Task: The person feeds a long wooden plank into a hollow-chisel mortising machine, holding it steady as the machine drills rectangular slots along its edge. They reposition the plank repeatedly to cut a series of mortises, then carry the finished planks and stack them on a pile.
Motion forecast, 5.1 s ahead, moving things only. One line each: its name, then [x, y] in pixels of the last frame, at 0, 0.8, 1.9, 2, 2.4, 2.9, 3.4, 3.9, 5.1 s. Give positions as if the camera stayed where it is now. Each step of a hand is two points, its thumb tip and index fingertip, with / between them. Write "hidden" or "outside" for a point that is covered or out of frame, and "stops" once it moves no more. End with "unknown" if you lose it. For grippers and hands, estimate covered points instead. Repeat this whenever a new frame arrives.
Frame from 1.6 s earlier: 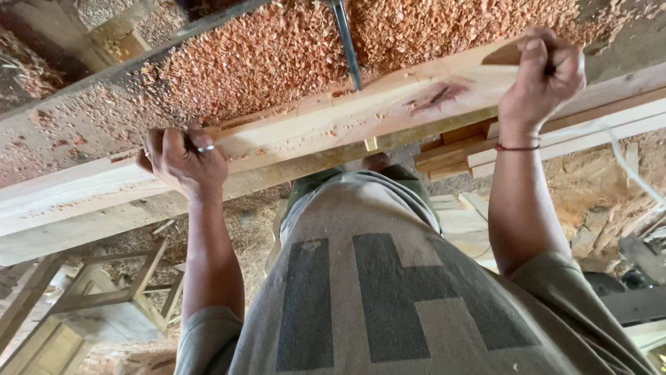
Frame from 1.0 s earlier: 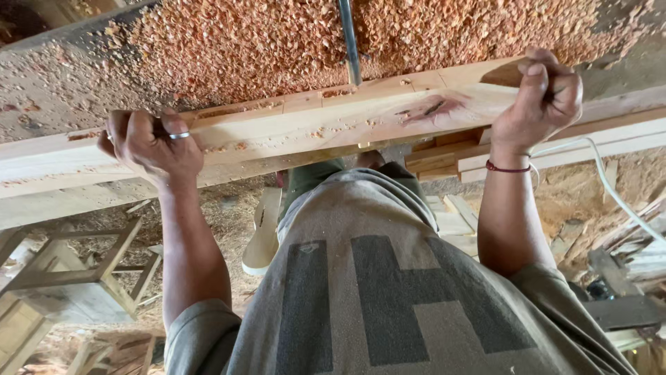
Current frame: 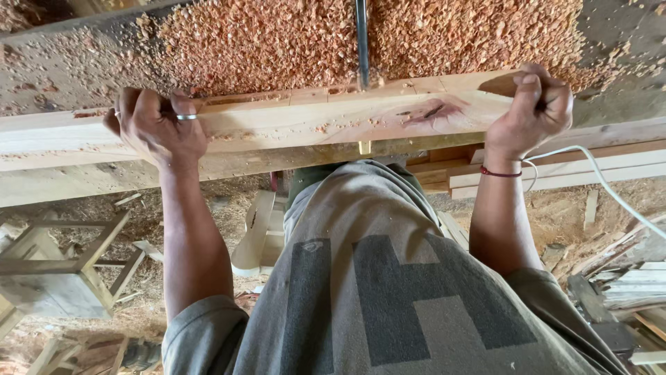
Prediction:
long pale wooden plank with a dark knot: [283, 121] [282, 112] [279, 124] [278, 123] [276, 119] [272, 106] [278, 124] [272, 126] [270, 111]
left hand: [173, 95]/[170, 109] [165, 88]/[165, 94] [168, 100]/[165, 115] [167, 99]/[165, 113] [166, 98]/[163, 110] [160, 86]/[160, 101] [168, 100]/[163, 111] [166, 106]/[161, 118] [155, 88]/[156, 103]
right hand: [536, 76]/[527, 86] [545, 55]/[535, 73] [522, 85]/[516, 100] [523, 84]/[516, 101] [526, 76]/[519, 92] [539, 54]/[529, 68] [524, 83]/[517, 96] [514, 92]/[509, 108] [525, 63]/[516, 75]

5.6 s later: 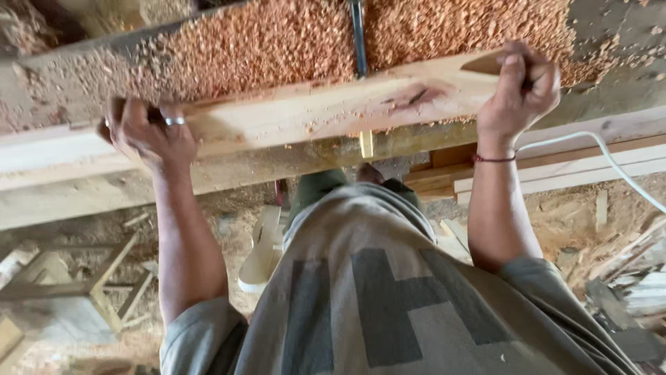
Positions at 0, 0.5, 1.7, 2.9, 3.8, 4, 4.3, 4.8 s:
long pale wooden plank with a dark knot: [273, 119] [269, 135] [264, 127] [263, 135] [260, 133] [259, 132] [257, 130] [256, 124]
left hand: [163, 102]/[160, 114] [166, 118]/[162, 133] [160, 112]/[151, 126] [160, 118]/[156, 138] [156, 116]/[151, 135] [155, 115]/[150, 135] [152, 116]/[148, 132] [150, 111]/[142, 128]
right hand: [519, 59]/[512, 70] [502, 91]/[498, 108] [503, 80]/[498, 95] [495, 98]/[491, 113] [495, 91]/[491, 104] [494, 90]/[491, 105] [494, 88]/[491, 103] [496, 81]/[491, 93]

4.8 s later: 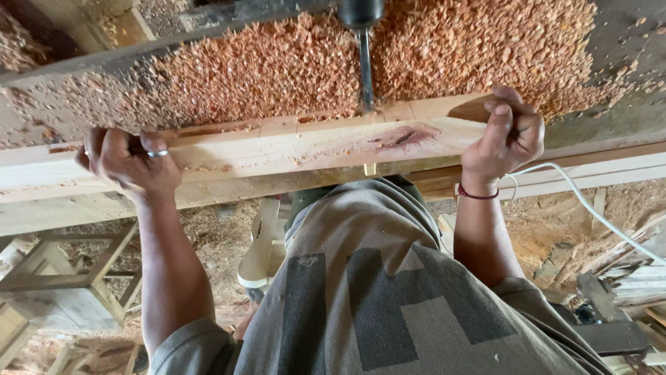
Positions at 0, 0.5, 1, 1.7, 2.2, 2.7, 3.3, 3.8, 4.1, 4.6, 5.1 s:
long pale wooden plank with a dark knot: [256, 146] [252, 138] [257, 155] [251, 147] [258, 153] [263, 151] [244, 148] [251, 146] [252, 144] [283, 134] [252, 134]
left hand: [144, 129]/[137, 143] [139, 121]/[132, 133] [151, 142]/[143, 155] [140, 133]/[136, 141] [151, 129]/[153, 150] [156, 129]/[160, 144] [60, 132]/[29, 168] [74, 142]/[42, 175] [79, 144]/[45, 178] [109, 125]/[66, 162] [77, 131]/[39, 162]
right hand: [508, 105]/[502, 118] [512, 87]/[505, 103] [493, 123]/[489, 139] [503, 99]/[496, 117] [494, 103]/[498, 124] [482, 104]/[489, 109] [421, 137]/[448, 100] [441, 126]/[468, 95] [443, 126]/[467, 93] [486, 122]/[518, 82] [476, 121]/[492, 76]

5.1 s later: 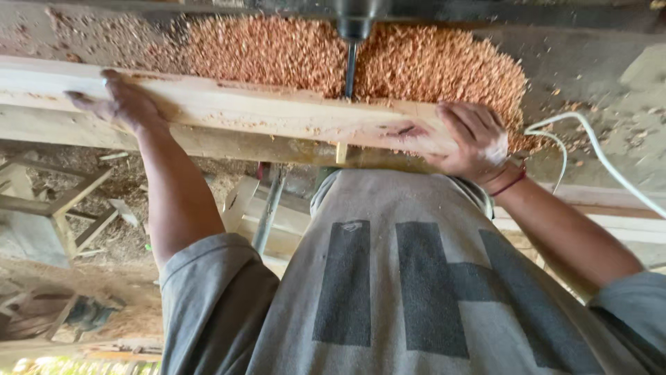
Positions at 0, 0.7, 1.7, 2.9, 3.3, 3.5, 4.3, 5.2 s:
long pale wooden plank with a dark knot: [250, 109] [244, 112] [230, 108] [230, 110] [230, 109] [227, 105] [221, 101] [228, 107]
left hand: [100, 70]/[59, 88] [98, 69]/[54, 86] [72, 61]/[26, 79] [96, 74]/[53, 69] [68, 57]/[47, 73] [64, 45]/[48, 34] [64, 49]/[26, 50] [75, 66]/[33, 86]
right hand: [426, 142]/[442, 110] [414, 146]/[434, 118] [402, 141]/[418, 111] [397, 147]/[411, 119] [395, 147]/[410, 120] [388, 135]/[407, 109] [390, 140]/[402, 108] [406, 142]/[415, 111]

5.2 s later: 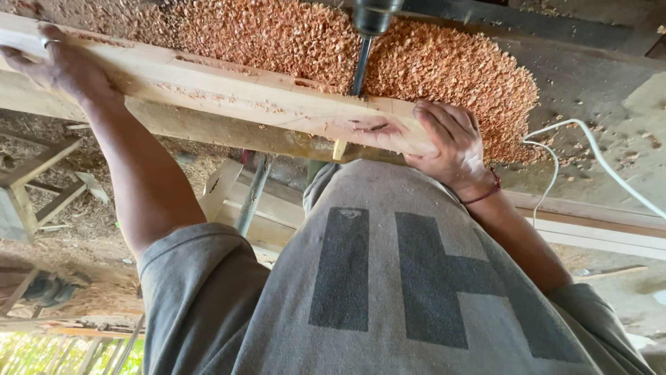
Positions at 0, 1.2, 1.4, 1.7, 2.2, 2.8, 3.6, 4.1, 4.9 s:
long pale wooden plank with a dark knot: [219, 89] [264, 95] [263, 96] [232, 87] [206, 82] [263, 95] [205, 81] [255, 90] [152, 65]
left hand: [39, 23]/outside [104, 32]/[48, 47] [104, 30]/[54, 49] [65, 20]/[15, 37] [13, 11]/outside [93, 28]/[37, 40] outside [104, 21]/[44, 36] outside
right hand: [407, 144]/[420, 113] [455, 156]/[471, 122] [453, 152]/[471, 122] [425, 144]/[445, 115] [389, 140]/[408, 104] [452, 152]/[471, 123] [397, 139]/[416, 105] [455, 154]/[477, 120] [407, 142]/[421, 106]

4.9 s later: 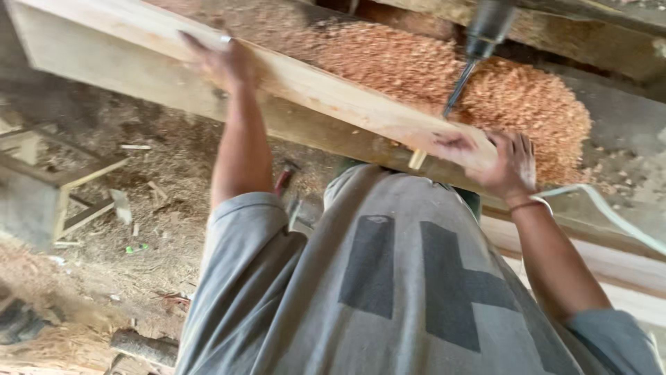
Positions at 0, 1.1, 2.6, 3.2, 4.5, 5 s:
long pale wooden plank with a dark knot: [281, 78] [198, 76] [141, 37] [179, 9] [183, 56] [110, 38]
left hand: [224, 24]/[174, 27] [261, 124]/[232, 72] [229, 117]/[219, 97] [242, 127]/[235, 120] [107, 41]/[136, 48] [25, 44]/[37, 35]
right hand: [469, 167]/[489, 135] [565, 133]/[555, 100] unknown

